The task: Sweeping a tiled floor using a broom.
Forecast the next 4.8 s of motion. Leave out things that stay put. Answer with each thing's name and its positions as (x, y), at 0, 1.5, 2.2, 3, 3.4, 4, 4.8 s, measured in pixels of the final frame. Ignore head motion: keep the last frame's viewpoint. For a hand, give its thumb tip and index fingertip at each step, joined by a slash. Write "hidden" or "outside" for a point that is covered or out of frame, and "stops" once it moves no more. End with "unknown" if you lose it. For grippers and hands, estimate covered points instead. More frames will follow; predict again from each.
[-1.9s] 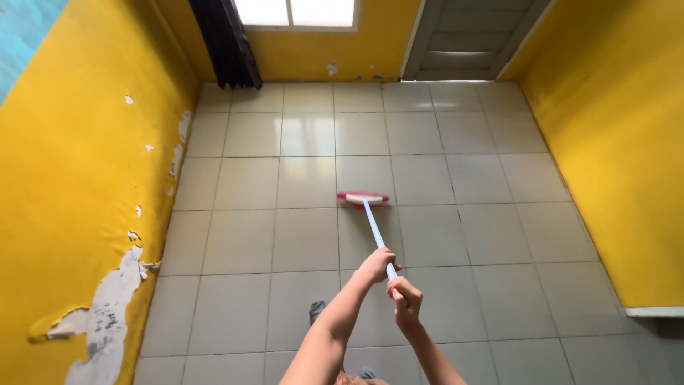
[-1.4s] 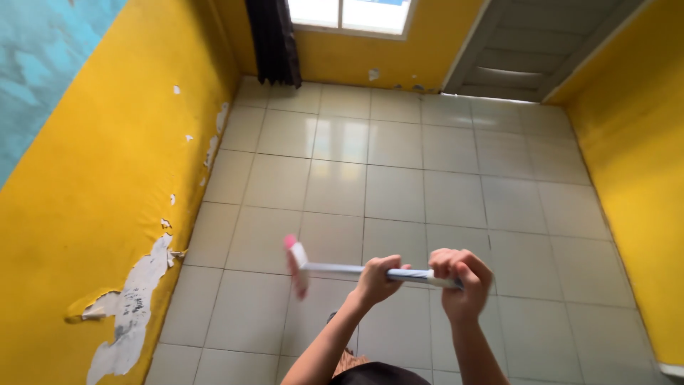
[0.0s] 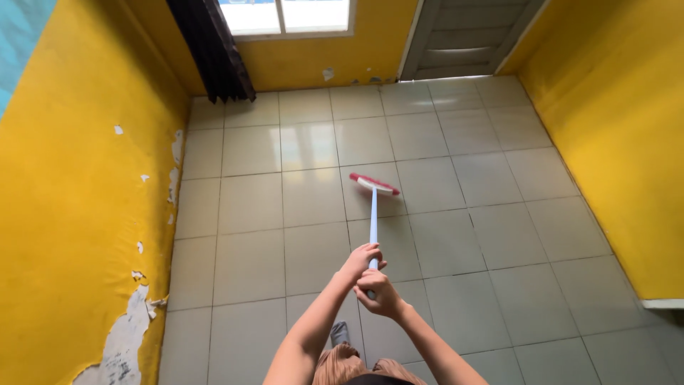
pink broom with pale blue handle: (374, 227) (408, 166) (476, 180) (609, 243) (622, 257) (547, 148) outside
left hand: (380, 263)/(377, 260) (413, 204)/(411, 199) (489, 219)/(491, 216) (623, 319)/(615, 315) (614, 311)/(618, 311) (549, 194)/(546, 193) outside
right hand: (356, 290)/(366, 295) (409, 206)/(417, 210) (519, 179)/(522, 187) outside (677, 266)/(666, 268) (618, 181)/(612, 188) outside

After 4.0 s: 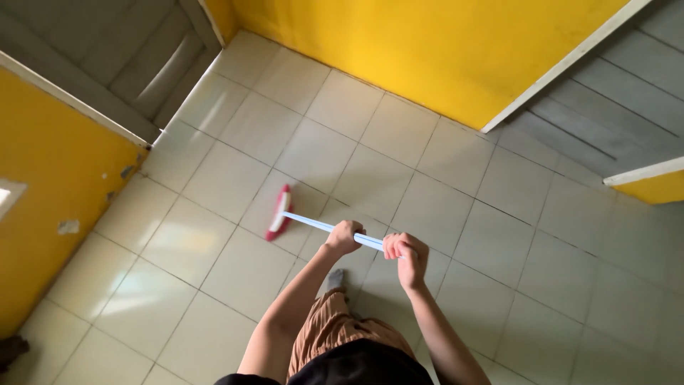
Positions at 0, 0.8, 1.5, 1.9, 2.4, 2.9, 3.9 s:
pink broom with pale blue handle: (321, 226) (456, 153) (343, 117) (277, 142) (224, 163) (246, 204) (577, 375)
left hand: (364, 238)/(362, 237) (486, 188)/(482, 185) (372, 112)/(367, 115) (299, 122)/(298, 124) (265, 149)/(260, 156) (262, 182)/(263, 187) (510, 383)/(511, 374)
right hand: (399, 245)/(402, 256) (482, 153)/(480, 166) (372, 68)/(376, 81) (292, 77)/(301, 84) (277, 102)/(280, 110) (262, 149)/(276, 152) outside

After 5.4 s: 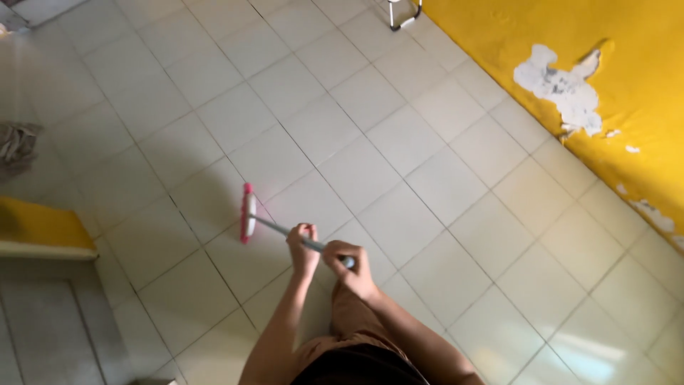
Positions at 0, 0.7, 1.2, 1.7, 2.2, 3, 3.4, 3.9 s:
pink broom with pale blue handle: (281, 229) (363, 166) (458, 166) (503, 170) (343, 88) (392, 82) (383, 51) (448, 66)
left hand: (313, 225)/(310, 229) (393, 178)/(390, 178) (484, 200)/(482, 200) (523, 205)/(522, 205) (384, 114)/(378, 124) (432, 105)/(421, 117) (417, 80)/(413, 85) (487, 91)/(477, 96)
right hand: (335, 255)/(333, 254) (423, 186)/(417, 191) (532, 204)/(517, 205) (538, 167)/(534, 174) (408, 100)/(408, 101) (423, 68)/(420, 73) (449, 57)/(445, 63) (528, 51)/(520, 57)

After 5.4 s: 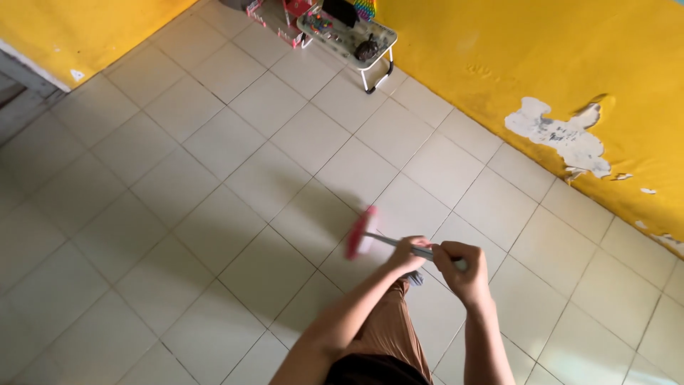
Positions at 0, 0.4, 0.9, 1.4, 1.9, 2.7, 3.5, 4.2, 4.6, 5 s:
pink broom with pale blue handle: (389, 241) (423, 249) (317, 276) (478, 309) (513, 310) (368, 250) (478, 230) (568, 281) (626, 338) (657, 384)
left hand: (431, 251)/(432, 253) (410, 253)/(425, 261) (356, 276)/(357, 276) (510, 318)/(509, 319) (531, 330)/(532, 329) (388, 253)/(391, 250) (479, 254)/(488, 255) (568, 305)/(574, 307) (631, 362)/(637, 362) outside
right hand: (437, 250)/(437, 260) (377, 289)/(384, 294) (380, 312)/(378, 316) (534, 354)/(533, 360) outside (437, 272)/(436, 276) (556, 289)/(547, 293) outside/(676, 360) outside outside

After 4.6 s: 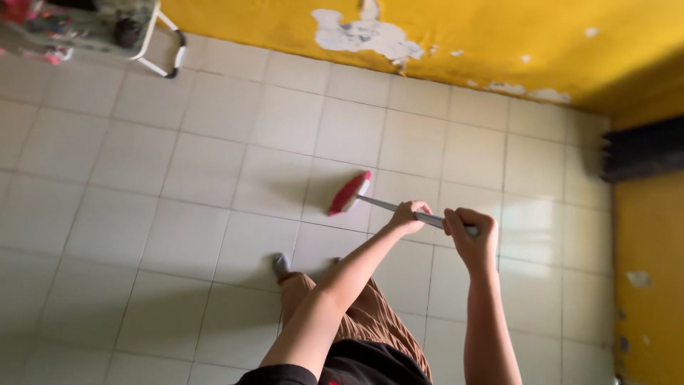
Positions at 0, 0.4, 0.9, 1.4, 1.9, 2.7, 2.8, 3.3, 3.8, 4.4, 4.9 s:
pink broom with pale blue handle: (387, 205) (413, 232) (280, 248) (359, 263) (505, 270) (359, 176) (363, 172) (499, 194) (553, 205) (507, 207) (631, 266)
left hand: (423, 218)/(427, 216) (434, 248)/(436, 247) (318, 265)/(318, 265) (391, 283)/(395, 280) (511, 293)/(516, 296) (385, 196)/(387, 191) (387, 194)/(388, 188) (521, 225)/(528, 223) (548, 245)/(553, 249) (512, 235)/(519, 234) (623, 298)/(625, 296)
right hand: (450, 212)/(449, 229) (405, 259)/(403, 257) (300, 327)/(305, 333) (406, 312)/(402, 314) (516, 312)/(523, 322) (428, 214)/(426, 217) (423, 206)/(423, 211) (567, 208)/(563, 213) (594, 249)/(608, 263) (579, 261)/(572, 261) (679, 291)/(683, 302)

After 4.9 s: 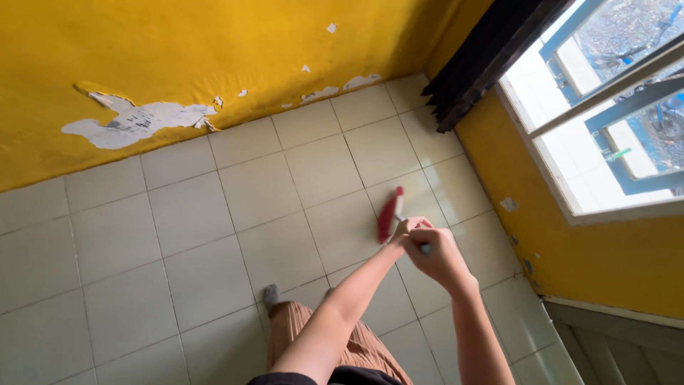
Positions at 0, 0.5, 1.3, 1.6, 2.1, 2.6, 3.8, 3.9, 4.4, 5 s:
pink broom with pale blue handle: (399, 218) (347, 273) (326, 305) (410, 295) (380, 295) outside outside outside outside outside
left hand: (426, 238)/(428, 235) (393, 293)/(395, 285) (370, 300)/(374, 295) (449, 292)/(450, 287) (424, 286)/(424, 278) (201, 335)/(197, 326) (76, 330)/(71, 320) (61, 321)/(49, 311) (80, 247)/(83, 257) outside
right hand: (408, 239)/(416, 246) (393, 381)/outside (390, 338)/(390, 340) (464, 328)/(470, 334) (429, 373)/(451, 376) outside outside (2, 354)/outside (2, 272)/(1, 275) outside

